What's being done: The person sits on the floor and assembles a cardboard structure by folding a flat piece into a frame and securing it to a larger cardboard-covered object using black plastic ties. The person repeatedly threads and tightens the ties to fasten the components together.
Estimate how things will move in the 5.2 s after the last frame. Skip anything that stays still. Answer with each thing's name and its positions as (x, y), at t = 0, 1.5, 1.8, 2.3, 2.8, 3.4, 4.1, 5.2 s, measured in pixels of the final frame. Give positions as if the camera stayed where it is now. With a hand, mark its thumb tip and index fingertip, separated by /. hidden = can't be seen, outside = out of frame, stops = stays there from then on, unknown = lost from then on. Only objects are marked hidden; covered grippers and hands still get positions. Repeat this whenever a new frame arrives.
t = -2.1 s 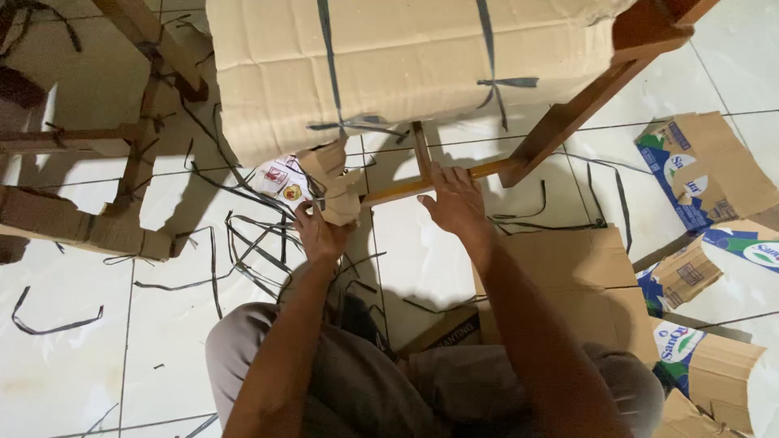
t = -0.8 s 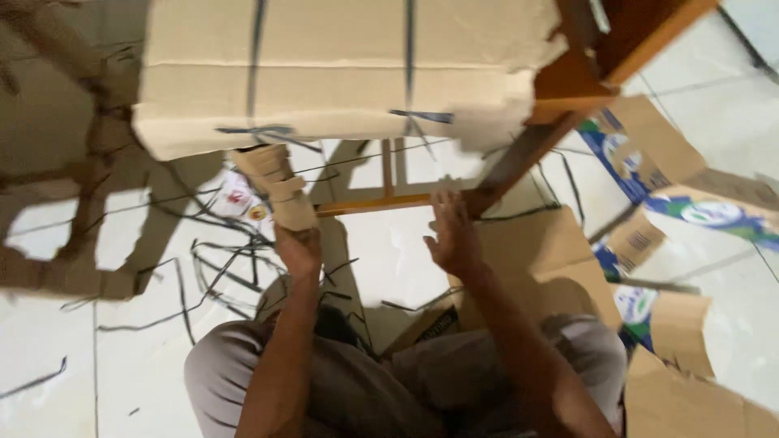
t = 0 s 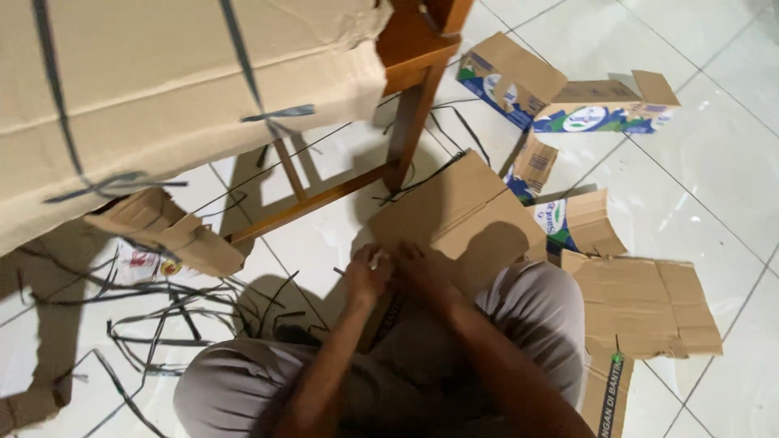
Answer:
flat plain cardboard sheet: (460, 225) (443, 209) (439, 208) (438, 204) (441, 215) (446, 209) (446, 206) (466, 219)
narrow notched cardboard piece: (531, 168) (531, 168) (531, 168) (545, 166) (563, 179) (563, 177) (599, 123) (419, 237)
left hand: (386, 254)/(379, 247) (440, 290)/(416, 252) (434, 283)/(408, 250) (425, 274)/(401, 246) (419, 274)/(413, 257) (425, 279)/(414, 258) (423, 281)/(419, 255) (382, 271)/(377, 258)
right hand: (399, 275)/(388, 259) (501, 196)/(503, 190) (496, 193)/(494, 182) (484, 205)/(490, 192) (499, 207)/(499, 198) (504, 203)/(506, 198) (534, 178)/(535, 173) (427, 262)/(432, 245)

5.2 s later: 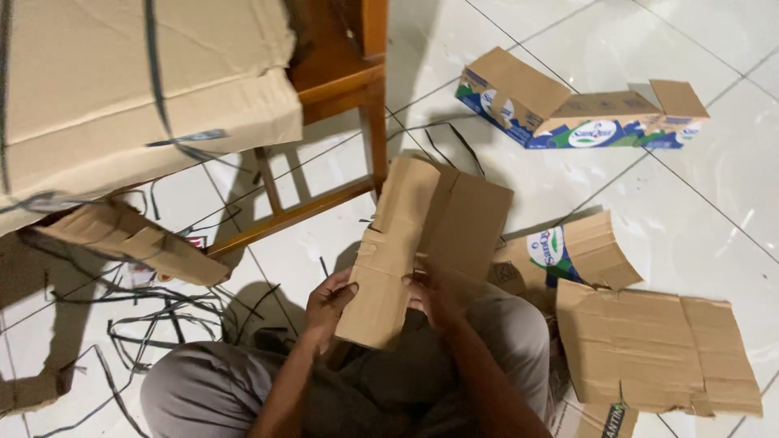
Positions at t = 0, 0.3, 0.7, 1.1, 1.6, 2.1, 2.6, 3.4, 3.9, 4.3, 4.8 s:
narrow notched cardboard piece: (389, 253) (384, 267) (284, 267) (269, 233) (281, 208) (297, 233) (272, 247) (284, 233) (278, 222) (285, 218) (286, 215)
left hand: (357, 286)/(354, 272) (359, 317)/(357, 299) (351, 337)/(345, 319) (310, 300)/(300, 285) (270, 254)/(256, 232) (269, 259)/(281, 257) (252, 244)/(251, 240) (275, 258)/(259, 214) (263, 243)/(256, 203) (274, 243)/(253, 213) (268, 240)/(255, 227)
right hand: (401, 278)/(411, 260) (387, 295)/(389, 275) (335, 326)/(348, 274) (338, 252)/(314, 216) (342, 243)/(332, 206) (272, 278)/(306, 259) (298, 248)/(310, 251) (303, 229)/(316, 235) (323, 238)/(310, 195) (324, 217)/(311, 194) (325, 216)/(316, 196)

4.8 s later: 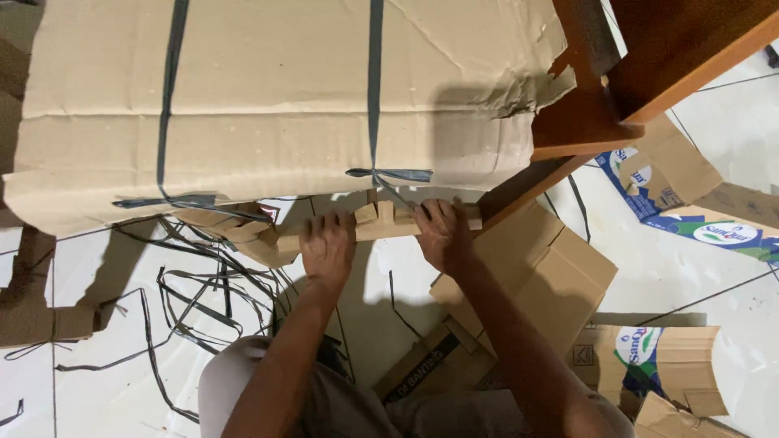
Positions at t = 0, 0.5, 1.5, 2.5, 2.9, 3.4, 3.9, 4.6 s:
narrow notched cardboard piece: (381, 223) (385, 228) (386, 227) (384, 233) (383, 231) (385, 233) (391, 231) (395, 232)
black plastic tie: (396, 310) (396, 310) (396, 310) (396, 310) (396, 310) (396, 310) (396, 310) (428, 307)
left hand: (348, 237)/(342, 222) (356, 243)/(347, 243) (356, 238)/(349, 231) (327, 247)/(327, 252) (327, 241)/(328, 250) (325, 227)/(331, 238) (368, 275)/(367, 224) (419, 296)/(419, 290)
right hand: (416, 233)/(416, 212) (409, 237)/(426, 230) (417, 231)/(419, 219) (416, 241)/(418, 227) (419, 236)/(419, 228) (418, 242)/(423, 218) (427, 306)/(425, 280) (434, 313)/(430, 316)

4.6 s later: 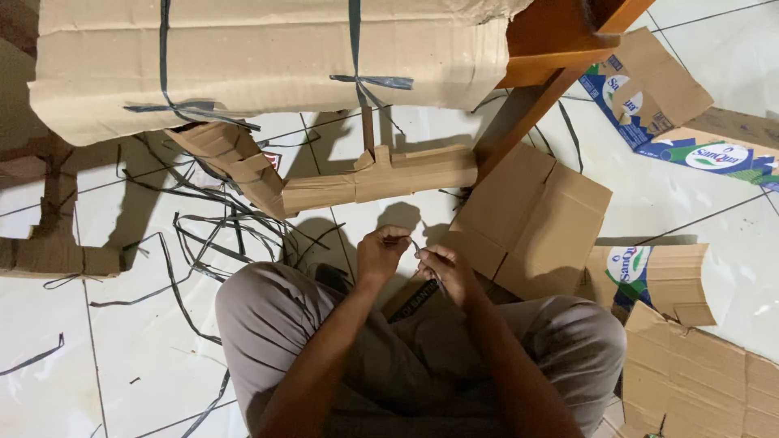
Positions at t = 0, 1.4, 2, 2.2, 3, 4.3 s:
left hand: (408, 239)/(407, 234) (404, 226)/(402, 225) (413, 240)/(411, 237) (418, 241)/(414, 236) (420, 245)/(419, 235) (416, 251)/(419, 246)
right hand: (422, 254)/(418, 258) (417, 263)/(416, 261) (419, 264)/(416, 260) (419, 270)/(417, 259) (422, 257)/(422, 256) (432, 257)/(433, 255)

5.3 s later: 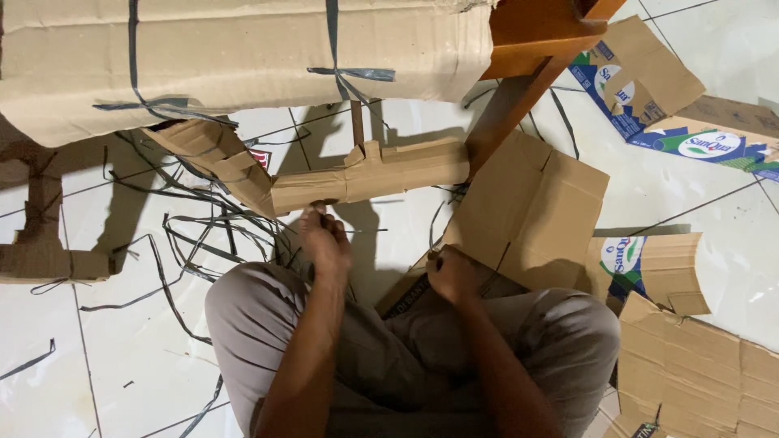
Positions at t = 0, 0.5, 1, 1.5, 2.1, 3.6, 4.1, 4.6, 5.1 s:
narrow notched cardboard piece: (370, 174) (370, 174) (370, 174) (370, 174) (370, 174) (359, 187) (365, 178) (365, 178) (361, 186)
black plastic tie: (359, 231) (395, 253) (401, 255) (420, 233) (424, 242) (434, 210) (435, 185) (442, 177) (436, 183)
left hand: (313, 207)/(319, 212) (370, 221)/(368, 223) (385, 228)/(384, 227) (397, 232)/(400, 230) (416, 244)/(418, 242) (413, 186)/(409, 179) (429, 174)/(424, 173) (443, 163)/(446, 163) (440, 168)/(439, 168)
right hand: (429, 260)/(436, 261) (405, 258)/(402, 253) (410, 258)/(409, 252) (450, 241)/(451, 236) (430, 243)/(430, 217) (439, 228)/(438, 232) (444, 180)/(448, 189) (442, 174)/(445, 193) (441, 187)/(439, 199)

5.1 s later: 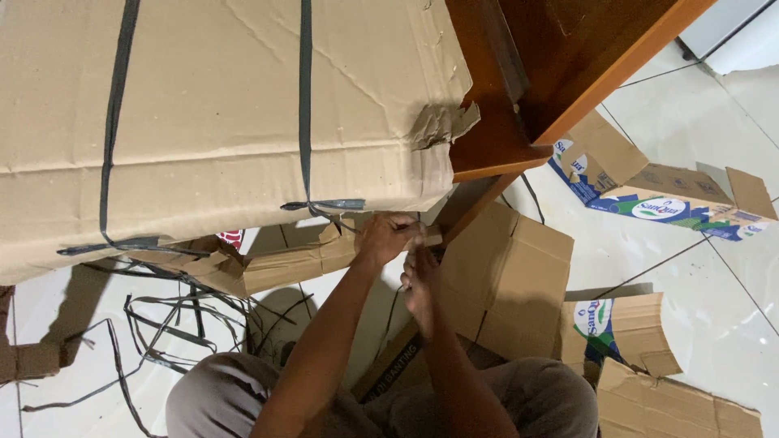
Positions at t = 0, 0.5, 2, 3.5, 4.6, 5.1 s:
left hand: (417, 227)/(416, 225) (421, 236)/(422, 238) (416, 239)/(421, 236) (416, 236)/(410, 239) (406, 226)/(394, 237) (407, 226)/(395, 238)
right hand: (419, 245)/(417, 257) (420, 250)/(418, 254) (423, 242)/(429, 245) (421, 247)/(422, 245) (423, 261)/(415, 264) (422, 272)/(415, 275)

